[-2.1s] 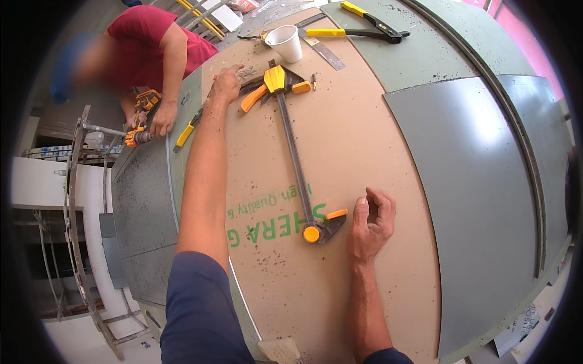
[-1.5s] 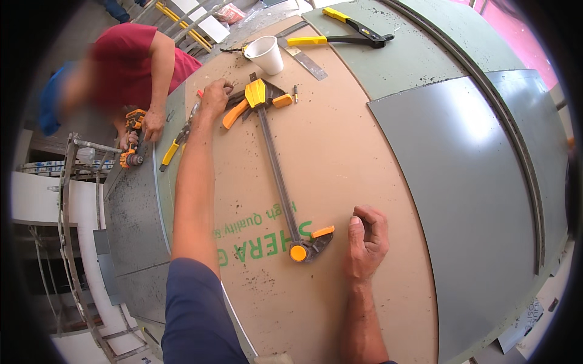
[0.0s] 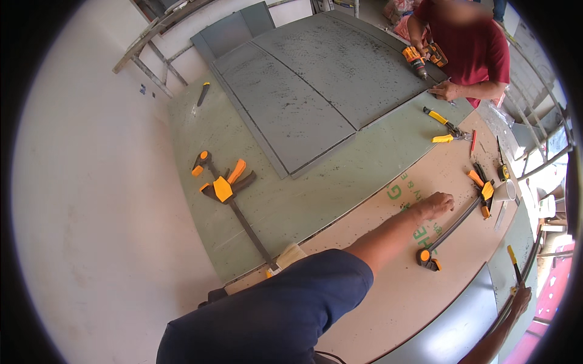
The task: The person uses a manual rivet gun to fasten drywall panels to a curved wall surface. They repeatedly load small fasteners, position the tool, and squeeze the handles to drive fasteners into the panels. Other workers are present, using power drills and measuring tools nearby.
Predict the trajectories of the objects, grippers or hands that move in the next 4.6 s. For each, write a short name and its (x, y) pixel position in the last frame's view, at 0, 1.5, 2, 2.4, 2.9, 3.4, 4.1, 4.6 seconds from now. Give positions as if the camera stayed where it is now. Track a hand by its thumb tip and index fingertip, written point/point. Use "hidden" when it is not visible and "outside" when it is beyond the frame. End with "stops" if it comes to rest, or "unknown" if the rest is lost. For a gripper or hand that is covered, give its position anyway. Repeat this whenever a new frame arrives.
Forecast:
black rivet gun with yellow handles: (517, 273) (156, 143) (166, 80) (176, 62) (186, 40) (214, 27) (229, 10) (239, 3)
small silver rivet: hidden hidden hidden hidden hidden (214, 25) (261, 26) (266, 14)
left hand: (453, 206)/(453, 205) (188, 163)/(186, 175) (179, 103)/(175, 110) (183, 79)/(182, 85) (183, 55)/(183, 58) (218, 22)/(218, 23) (268, 25)/(265, 28) (274, 11)/(272, 13)
right hand: (525, 281)/(524, 291) (180, 105)/(174, 123) (163, 87)/(194, 83) (174, 77)/(184, 72) (191, 51)/(197, 49) (218, 38)/(226, 37) (224, 28)/(237, 27) (237, 17)/(250, 16)

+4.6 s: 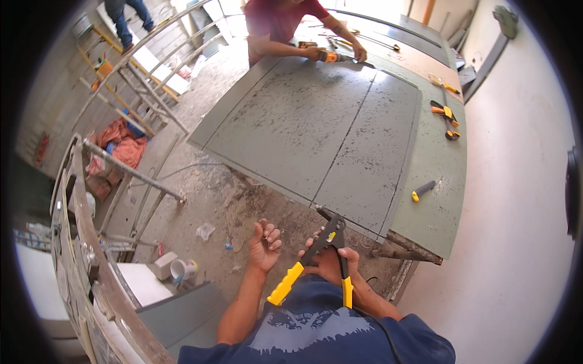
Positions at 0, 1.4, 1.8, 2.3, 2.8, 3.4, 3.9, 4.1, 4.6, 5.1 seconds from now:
black rivet gun with yellow handles: (326, 246) (195, 120) (176, 110) (150, 113) (128, 118) (153, 78) (175, 55) (174, 50) (190, 41) (198, 30)
small silver rivet: (266, 238) (192, 100) (176, 96) (157, 103) (125, 114) hidden hidden hidden (197, 36) (204, 27)
left hand: (255, 224)/(265, 223) (184, 97)/(191, 99) (169, 94)/(175, 96) (153, 101)/(159, 101) (123, 114)/(128, 109) (147, 70)/(154, 67) (176, 49)/(182, 48) (179, 47)/(185, 46) (197, 34)/(200, 34) (206, 25)/(206, 27)
right hand: (344, 251)/(319, 235) (199, 117)/(191, 119) (178, 106)/(174, 111) (149, 111)/(150, 112) (128, 116)/(125, 121) (154, 73)/(151, 79) (173, 52)/(174, 57) (169, 49)/(173, 52) (182, 40)/(191, 41) (192, 32)/(198, 30)

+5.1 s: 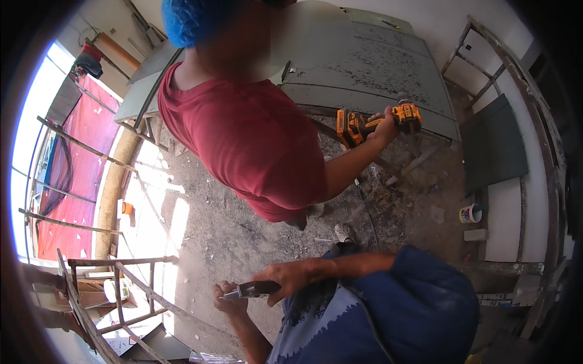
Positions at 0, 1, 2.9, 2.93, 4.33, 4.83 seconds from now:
black rivet gun with yellow handles: (259, 289) (238, 207) (283, 111) (283, 112) (273, 100) (268, 91)
small silver rivet: (221, 297) (212, 198) (277, 100) (277, 100) (270, 83) hidden
left hand: (212, 292)/(219, 294) (208, 199)/(213, 194) (274, 101)/(273, 107) (274, 100)/(273, 106) (260, 112)/(266, 113) (265, 65)/(277, 79)
right hand: (272, 305)/(255, 292) (240, 222)/(232, 199) (272, 116)/(285, 111) (272, 117)/(284, 111) (261, 105)/(272, 99) (260, 102)/(274, 91)

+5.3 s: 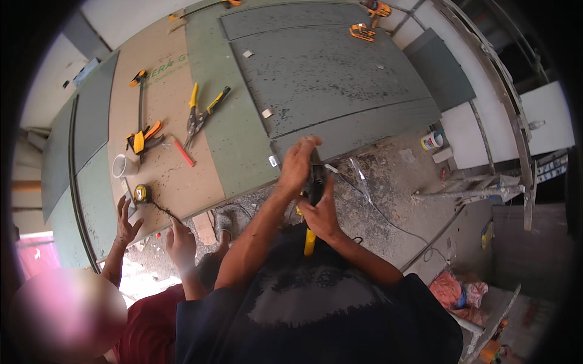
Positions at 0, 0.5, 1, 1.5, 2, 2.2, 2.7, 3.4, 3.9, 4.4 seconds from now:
black rivet gun with yellow handles: (314, 187) (294, 192) (298, 196) (266, 210) (265, 205) (268, 203) stops
left hand: (311, 139)/(317, 144) (287, 146)/(294, 151) (289, 150)/(296, 154) (240, 172)/(245, 173) (240, 170)/(245, 171) (244, 167)/(250, 167) (243, 164)/(250, 163) stops
right hand: (297, 197)/(316, 170) (302, 173)/(302, 152) (411, 176)/(399, 177) (290, 182)/(288, 169) (285, 180)/(282, 164) (287, 173)/(281, 154) (289, 169)/(276, 151) (290, 168)/(279, 154) stops

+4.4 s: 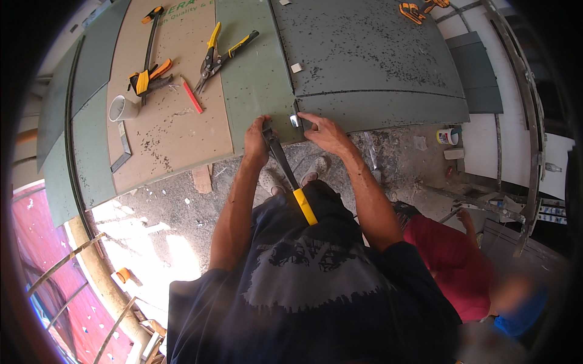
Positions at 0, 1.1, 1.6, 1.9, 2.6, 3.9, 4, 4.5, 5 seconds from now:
black rivet gun with yellow handles: (282, 161) (290, 156) (306, 146) (340, 122) (371, 92) (328, 85) (327, 89) (320, 93) (320, 94)
small silver rivet: hidden hidden hidden hidden (350, 64) (306, 59) (302, 64) (296, 68) (296, 69)
small square metal piece: (296, 67) (296, 67) (296, 67) (296, 67) hidden (285, 71) stops
left hand: (262, 117)/(270, 117) (263, 114)/(270, 114) (270, 106)/(281, 106) (296, 89)/(306, 91) (282, 70)/(277, 68) (283, 75)/(277, 76) (278, 77)/(272, 77) stops
right hand: (308, 133)/(302, 115) (286, 169)/(292, 133) (307, 169)/(298, 153) (343, 142)/(326, 131) (375, 98)/(359, 96) (330, 85)/(317, 91) (328, 90)/(316, 97) (321, 95)/(309, 101) (320, 94)/(308, 103)

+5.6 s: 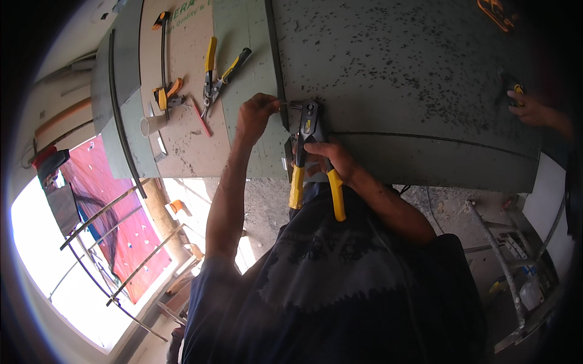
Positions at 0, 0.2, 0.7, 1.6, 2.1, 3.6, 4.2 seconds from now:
small square metal piece: (278, 104) (278, 107) (274, 106) (265, 110) stops
left hand: (278, 104)/(275, 102) (278, 104)/(275, 102) (278, 116)/(280, 114) (309, 177)/(309, 188) (302, 178)/(304, 185) (292, 171)/(307, 182) (294, 170)/(313, 184)
right hand: (307, 145)/(297, 149) (304, 145)/(297, 147) (302, 137)/(293, 142) (301, 130)/(304, 138) (328, 151)/(333, 163) (306, 159)/(299, 155) (305, 160)/(293, 156)

